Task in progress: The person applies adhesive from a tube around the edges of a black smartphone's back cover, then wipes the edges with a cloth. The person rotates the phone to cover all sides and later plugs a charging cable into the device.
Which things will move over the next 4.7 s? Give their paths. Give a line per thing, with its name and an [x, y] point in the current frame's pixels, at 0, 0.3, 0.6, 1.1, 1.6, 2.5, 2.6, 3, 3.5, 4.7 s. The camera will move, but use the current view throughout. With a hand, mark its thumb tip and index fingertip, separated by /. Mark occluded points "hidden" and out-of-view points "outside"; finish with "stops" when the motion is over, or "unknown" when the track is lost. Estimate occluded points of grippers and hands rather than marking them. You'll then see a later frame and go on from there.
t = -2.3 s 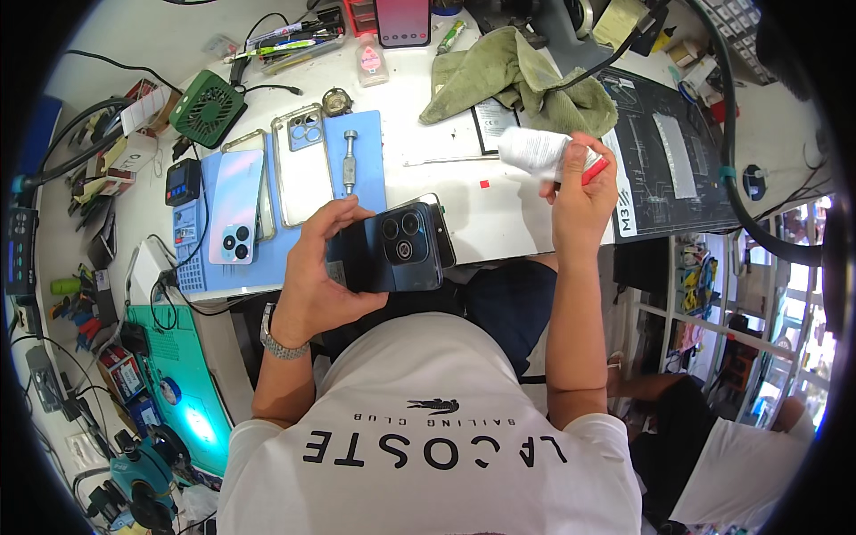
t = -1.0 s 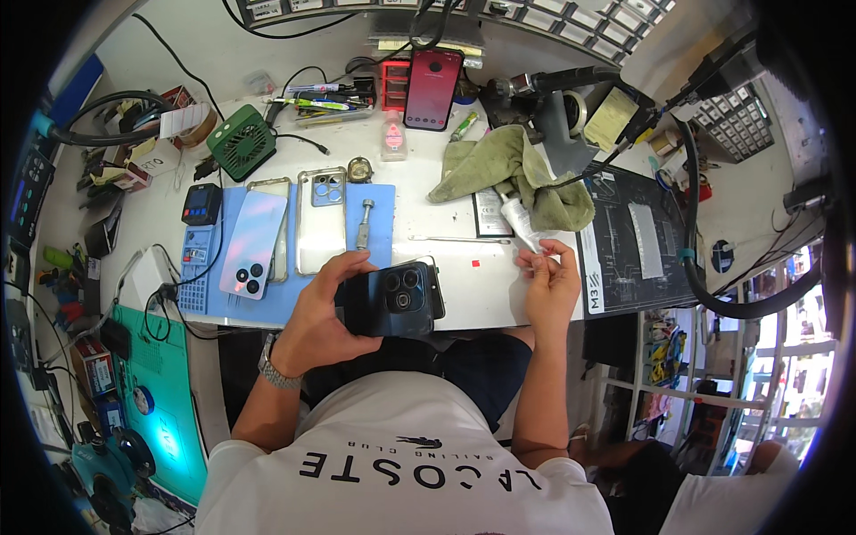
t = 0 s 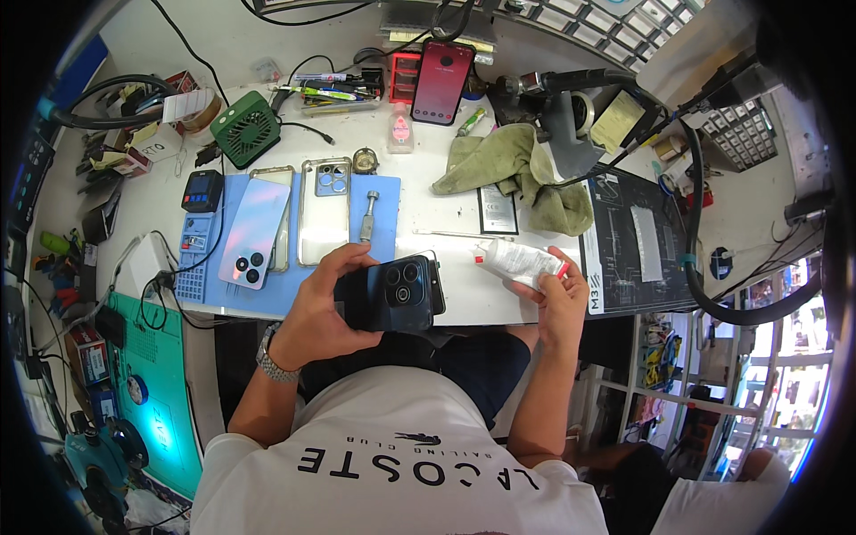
black smartphone: [385, 296] [385, 295] [385, 295] [386, 293] [382, 291] [392, 299] [393, 300] [382, 298] [364, 301] [364, 294]
red and white adhesive tube: [522, 262] [531, 264] [527, 248] [516, 264] [485, 262] [511, 266] [509, 266] [496, 188] [479, 129] [505, 160]
left hand: [380, 327]/[370, 247] [380, 327]/[368, 246] [381, 325]/[367, 247] [381, 324]/[367, 244] [378, 322]/[363, 242] [379, 325]/[376, 247] [379, 326]/[378, 247] [374, 326]/[366, 246] [360, 334]/[345, 251] [357, 327]/[341, 242]
right hand: [546, 272]/[545, 259] [544, 279]/[548, 255] [536, 273]/[546, 247] [534, 271]/[548, 246] [491, 280]/[496, 246] [498, 264]/[500, 254] [496, 262]/[498, 252] [498, 178]/[480, 159] [486, 121]/[471, 114] [523, 156]/[498, 140]

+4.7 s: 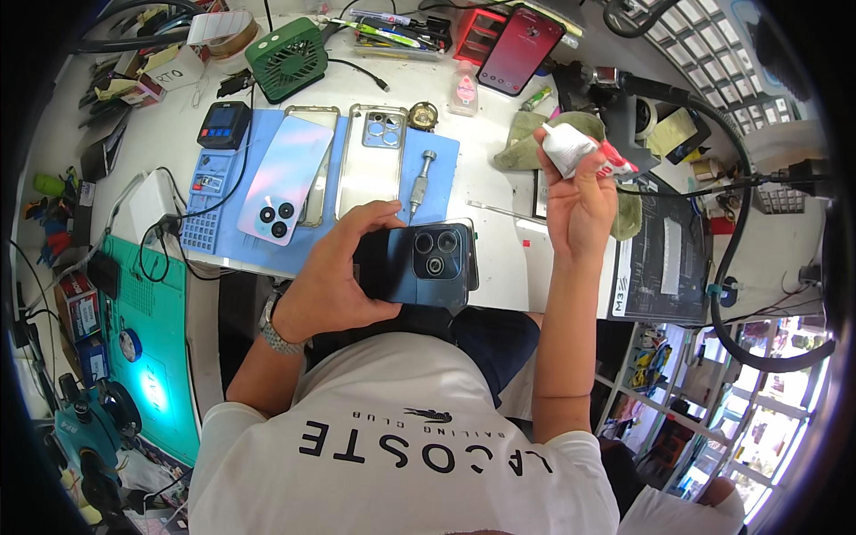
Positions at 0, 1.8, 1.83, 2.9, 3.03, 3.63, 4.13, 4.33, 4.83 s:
black smartphone: [411, 266] [432, 283] [432, 285] [432, 282] [433, 286] [437, 288] [449, 313] [444, 307] [438, 298]
red and white adhesive tube: [580, 151] [561, 253] [560, 255] [559, 257] [556, 257] [554, 258] [514, 261] [530, 264] [562, 276]
left hand: [394, 299]/[397, 205] [407, 312]/[425, 224] [407, 313]/[425, 225] [399, 306]/[425, 229] [399, 305]/[430, 234] [399, 305]/[442, 245] [412, 321]/[473, 276] [407, 319]/[454, 265] [404, 324]/[438, 239]
right hand: [603, 154]/[575, 129] [555, 244]/[549, 239] [555, 245]/[548, 240] [553, 246]/[554, 239] [551, 245]/[552, 240] [551, 248]/[547, 243] [526, 263]/[511, 256] [533, 265]/[521, 260] [559, 270]/[556, 263]

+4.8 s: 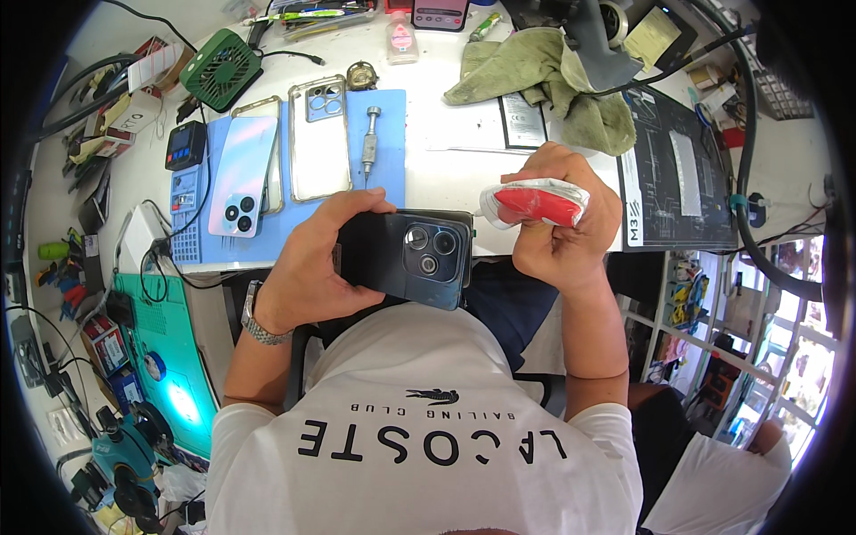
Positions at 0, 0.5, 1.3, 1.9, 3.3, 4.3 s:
black smartphone: [403, 255] [400, 248] [398, 239] [389, 223] [402, 251] [377, 208]
red and white adhesive tube: [532, 203] [530, 207] [534, 211] [541, 229] [537, 190] [569, 158]
left hand: [380, 291]/[380, 192] [384, 283]/[371, 177] [387, 279]/[357, 168] [386, 261]/[339, 151] [390, 286]/[359, 177] [394, 212]/[391, 172]
right hand: [529, 197]/[519, 189] [529, 206]/[523, 193] [526, 206]/[525, 188] [529, 227]/[526, 199] [525, 178]/[522, 165] [576, 155]/[560, 143]

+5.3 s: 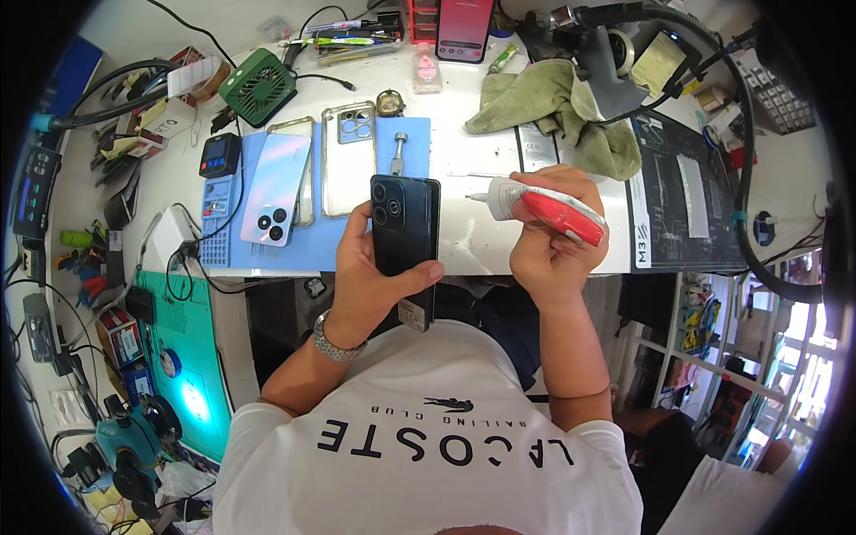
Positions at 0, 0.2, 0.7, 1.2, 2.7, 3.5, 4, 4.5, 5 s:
black smartphone: [407, 249] [407, 248] [410, 250] [416, 255] [411, 253] [388, 213] [380, 202] [385, 205] [411, 236]
red and white adhesive tube: [543, 210] [534, 206] [531, 210] [520, 211] [508, 219] [486, 280] [492, 282] [490, 275] [511, 226]
left hand: [442, 268]/[404, 201] [443, 272]/[403, 201] [444, 281]/[400, 204] [444, 293]/[408, 210] [434, 268]/[413, 204] [413, 207]/[390, 171] [395, 191]/[382, 168] [402, 198]/[387, 170] [443, 259]/[405, 185]
right hand: [534, 207]/[526, 179] [529, 207]/[518, 184] [522, 206]/[516, 188] [511, 209]/[504, 190] [489, 208]/[497, 193] [467, 261]/[460, 241] [457, 267]/[468, 248] [457, 261]/[467, 245] [496, 223]/[493, 201]

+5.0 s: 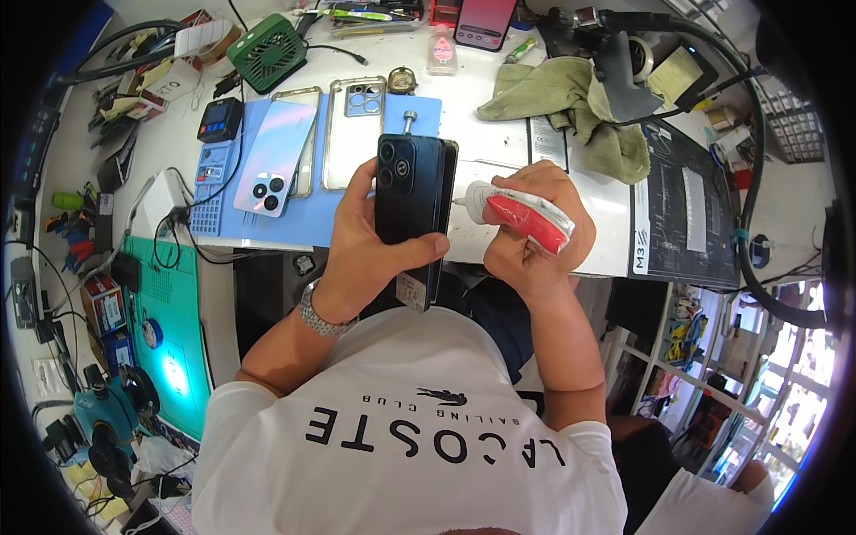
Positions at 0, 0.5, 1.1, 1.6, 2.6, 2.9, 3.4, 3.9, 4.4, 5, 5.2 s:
black smartphone: [413, 217] [416, 222] [415, 230] [412, 226] [384, 177] [382, 178] [384, 180] [407, 202] [424, 225] [406, 233] [406, 220]
red and white adhesive tube: [519, 215] [539, 204] [536, 207] [546, 210] [500, 279] [490, 277] [497, 278] [512, 250] [564, 215] [550, 185] [538, 184]
left hand: [445, 243]/[411, 164] [442, 262]/[401, 166] [439, 270]/[401, 173] [438, 267]/[400, 170] [384, 156]/[403, 149] [391, 152]/[392, 149] [389, 156]/[400, 152] [432, 207]/[407, 157] [447, 270]/[421, 167] [425, 277]/[408, 171] [418, 264]/[395, 138]
right hand: [503, 211]/[504, 188] [518, 198]/[526, 174] [497, 193]/[524, 178] [517, 205]/[533, 180] [461, 259]/[480, 229] [452, 265]/[471, 231] [461, 258]/[479, 227] [477, 235]/[493, 207] [543, 202]/[551, 176] [535, 177]/[562, 169] [530, 189]/[561, 174]

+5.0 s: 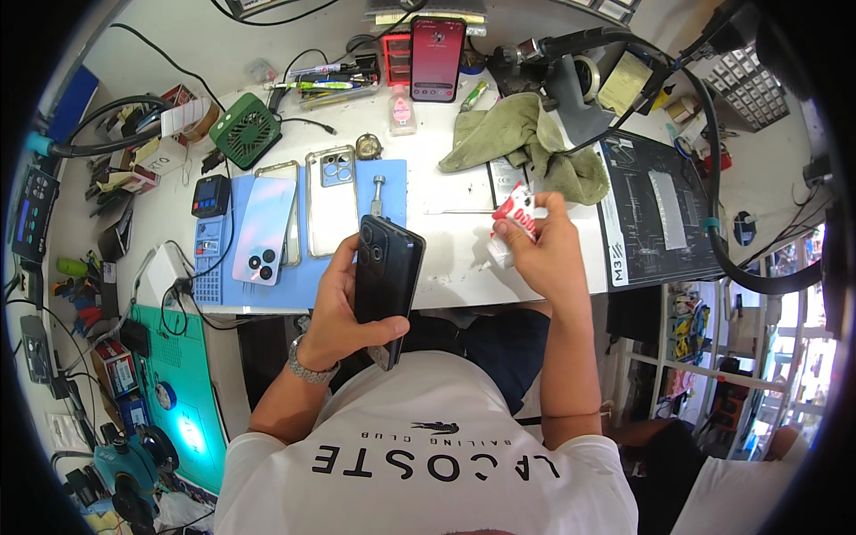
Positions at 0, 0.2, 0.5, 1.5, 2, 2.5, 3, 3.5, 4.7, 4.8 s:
black smartphone: [387, 289] [385, 278] [401, 281] [361, 258] [381, 273] [383, 280] stops
red and white adhesive tube: [512, 223] [503, 223] [515, 220] [514, 224] [516, 228] [503, 233] [491, 244] [488, 242] [497, 270] [497, 269]
left hand: [408, 325]/[382, 232] [399, 315]/[367, 204] [403, 346]/[369, 185] [377, 281]/[358, 205] [380, 309]/[382, 222] [386, 318]/[386, 231] [386, 317]/[388, 233] [388, 317]/[392, 235] [383, 323]/[381, 234] [383, 323]/[381, 234]
right hand: [498, 218]/[524, 205] [498, 229]/[525, 209] [440, 322]/[457, 204] [492, 258]/[515, 212] [511, 236]/[525, 212] [478, 236]/[474, 225] [465, 242]/[467, 225] [465, 241]/[464, 222] [467, 266]/[474, 247] [466, 266]/[473, 248]

